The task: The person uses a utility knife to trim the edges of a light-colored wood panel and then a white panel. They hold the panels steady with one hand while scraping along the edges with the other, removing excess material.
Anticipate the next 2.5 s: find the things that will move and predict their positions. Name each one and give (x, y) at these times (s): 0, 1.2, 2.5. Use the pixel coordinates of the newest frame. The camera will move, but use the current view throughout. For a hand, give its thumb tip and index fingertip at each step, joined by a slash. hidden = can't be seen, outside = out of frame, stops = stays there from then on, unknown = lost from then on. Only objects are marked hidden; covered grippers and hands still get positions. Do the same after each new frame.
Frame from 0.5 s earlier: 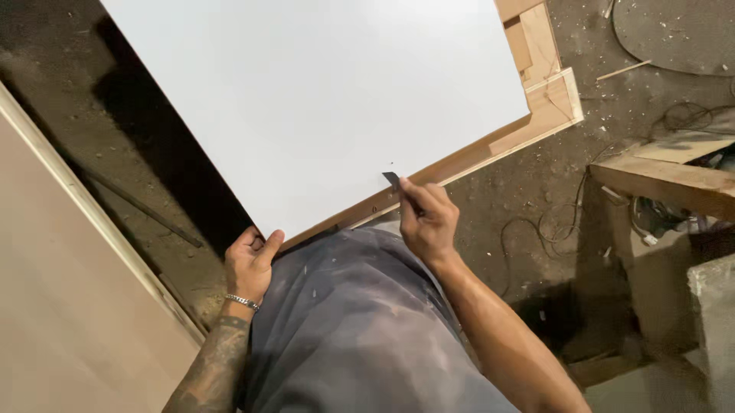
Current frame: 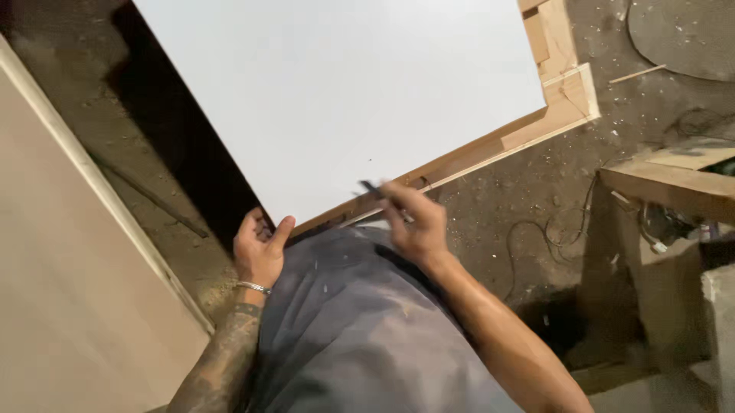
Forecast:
dark utility knife blade: (378, 194) hidden (254, 194)
left hand: (295, 219)/(271, 217) (301, 285)/(302, 266) (261, 265)/(258, 255)
right hand: (389, 199)/(388, 182) (364, 241)/(363, 233) (263, 189)/(259, 192)

